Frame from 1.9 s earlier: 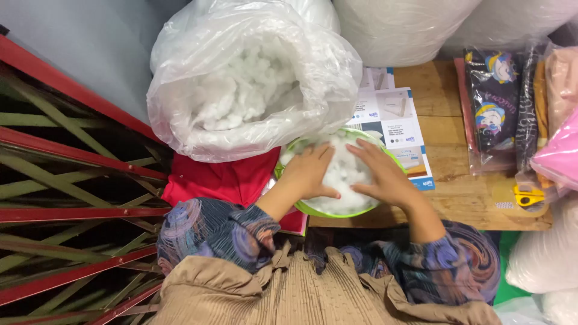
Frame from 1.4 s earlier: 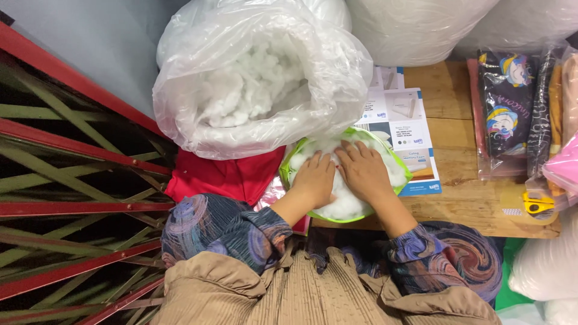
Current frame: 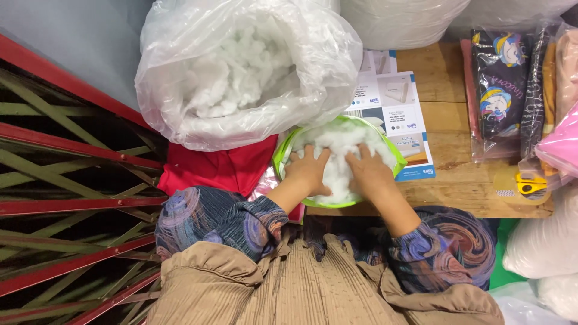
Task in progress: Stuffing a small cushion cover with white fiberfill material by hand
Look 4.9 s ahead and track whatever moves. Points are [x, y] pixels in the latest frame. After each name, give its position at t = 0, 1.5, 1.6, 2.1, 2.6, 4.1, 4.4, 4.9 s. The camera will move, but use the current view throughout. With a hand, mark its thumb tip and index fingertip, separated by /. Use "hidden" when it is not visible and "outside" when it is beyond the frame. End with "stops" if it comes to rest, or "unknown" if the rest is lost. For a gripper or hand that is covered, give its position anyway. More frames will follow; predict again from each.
left hand: [330, 192]/[325, 154] [327, 157]/[328, 146] [331, 180]/[332, 166] [325, 178]/[328, 159] [329, 181]/[322, 155] [348, 171]/[332, 151] [330, 157]/[332, 130] [332, 151]/[332, 132]
right hand: [353, 185]/[348, 158] [366, 145]/[358, 125] [349, 149]/[342, 132] [336, 155]/[335, 134] [326, 150]/[323, 133] [360, 176]/[354, 149] [343, 155]/[337, 135] [351, 149]/[350, 126]

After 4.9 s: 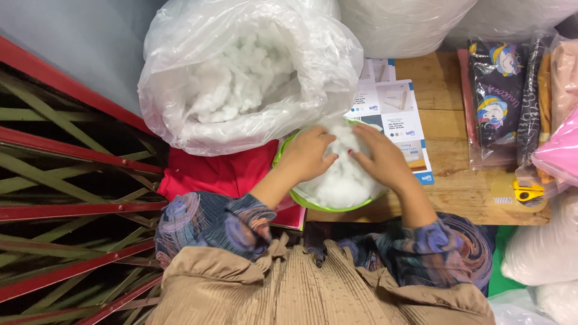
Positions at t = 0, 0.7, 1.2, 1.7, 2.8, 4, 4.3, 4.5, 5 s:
left hand: [335, 157]/[334, 138] [328, 185]/[326, 150] [330, 165]/[329, 137] [335, 167]/[335, 140] [351, 171]/[349, 137] [326, 183]/[322, 146] [333, 163]/[332, 140] [292, 119]/[290, 99] [215, 94]/[197, 56]
right hand: [353, 154]/[352, 132] [352, 183]/[342, 148] [342, 158]/[338, 138] [356, 160]/[351, 135] [399, 158]/[399, 135] [336, 185]/[331, 148] [347, 176]/[343, 147] [324, 159]/[318, 136] [216, 85]/[218, 60]

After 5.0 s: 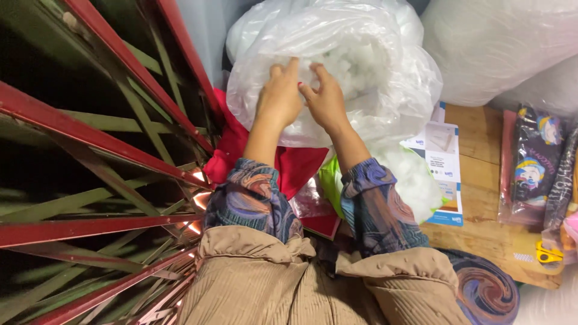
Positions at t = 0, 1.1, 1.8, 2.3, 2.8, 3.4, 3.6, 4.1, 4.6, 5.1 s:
white fiberfill clump: hidden [451, 185] [432, 187] [425, 192] [426, 192] [436, 188] [423, 181] [412, 179] [410, 176] [416, 182]
left hand: [298, 97]/[294, 59] [406, 163]/[405, 137] [406, 180]/[420, 157] [411, 182]/[414, 164] [399, 178]/[401, 170] [383, 165]/[391, 159] [414, 174]/[412, 155] [403, 185]/[404, 174] [402, 181]/[407, 164] [405, 183]/[415, 166]
right hand: [302, 89]/[309, 67] [443, 180]/[448, 169] [439, 192]/[444, 180] [418, 189]/[427, 179] [429, 182]/[436, 170] [447, 176]/[447, 160] [440, 178]/[441, 156] [423, 185]/[431, 161] [405, 196]/[420, 162] [421, 187]/[429, 161]

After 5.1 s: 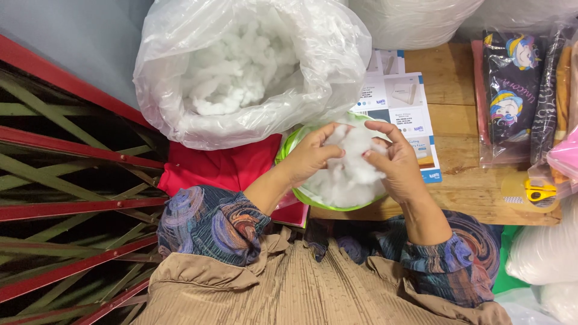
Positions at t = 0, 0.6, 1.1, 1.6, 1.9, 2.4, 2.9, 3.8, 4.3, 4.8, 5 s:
white fiberfill clump: [356, 150] [342, 138] [341, 134] [343, 123] [349, 129] [334, 125] [351, 130] [356, 138] hidden hidden hidden
left hand: [342, 154]/[351, 132] [339, 136]/[340, 127] [330, 126]/[327, 123] [329, 120]/[321, 118] [342, 138]/[333, 129] [317, 122]/[315, 104] [334, 138]/[331, 123] [348, 148]/[345, 135] [329, 171]/[338, 141] [332, 188]/[329, 149] [334, 184]/[329, 151]
right hand: [362, 154]/[368, 123] [399, 132]/[399, 125] [421, 144]/[414, 141] [386, 142]/[385, 123] [369, 153]/[383, 118] [387, 140]/[389, 134] [353, 157]/[357, 151] [372, 146]/[380, 124] [378, 147]/[377, 125] [335, 180]/[335, 146] [338, 181]/[337, 150]

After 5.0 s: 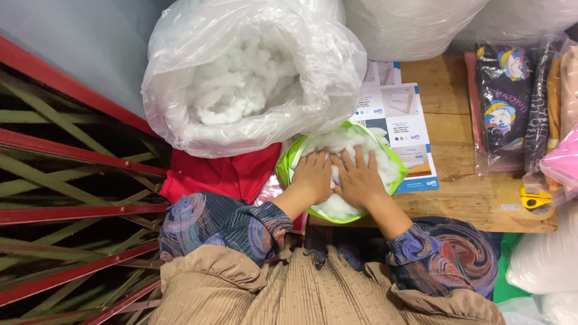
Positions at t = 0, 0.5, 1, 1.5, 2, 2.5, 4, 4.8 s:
white fiberfill clump: hidden hidden hidden hidden hidden [216, 75] [297, 77] [350, 146]
left hand: [332, 190]/[327, 158] [336, 167]/[340, 136] [335, 172]/[328, 142] [334, 201]/[334, 153] [278, 117]/[273, 92] [209, 93]/[204, 74] [246, 89]/[254, 92] [357, 164]/[352, 133]
right hand: [336, 188]/[335, 157] [359, 161]/[350, 144] [346, 159]/[347, 136] [337, 199]/[338, 149] [292, 159]/[281, 131] [223, 81]/[212, 69] [283, 82]/[292, 82] [360, 149]/[361, 143]

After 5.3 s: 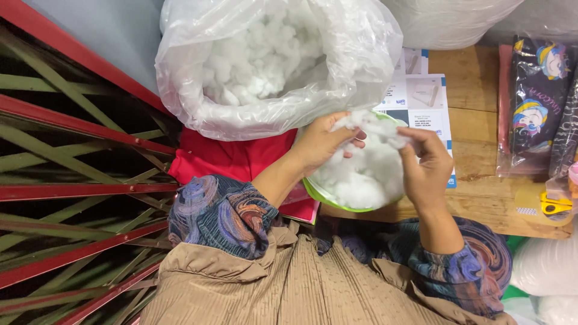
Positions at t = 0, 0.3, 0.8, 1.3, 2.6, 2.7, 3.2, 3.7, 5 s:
white fiberfill clump: [372, 130] [375, 133] [371, 149] hidden hidden hidden hidden hidden hidden
left hand: [356, 130]/[363, 118] [362, 132]/[363, 105] [358, 144]/[364, 137] [318, 153]/[321, 148] [338, 176]/[333, 147] [337, 176]/[330, 147] [355, 162]/[356, 144] [354, 175]/[339, 141] [349, 194]/[350, 137]
right hand: [402, 143]/[402, 131] [392, 142]/[403, 127] [377, 159]/[374, 146] [329, 177]/[325, 143] [350, 170]/[351, 142] [352, 169]/[354, 143] [376, 140]/[366, 119] [352, 150]/[350, 134] [364, 186]/[358, 140]

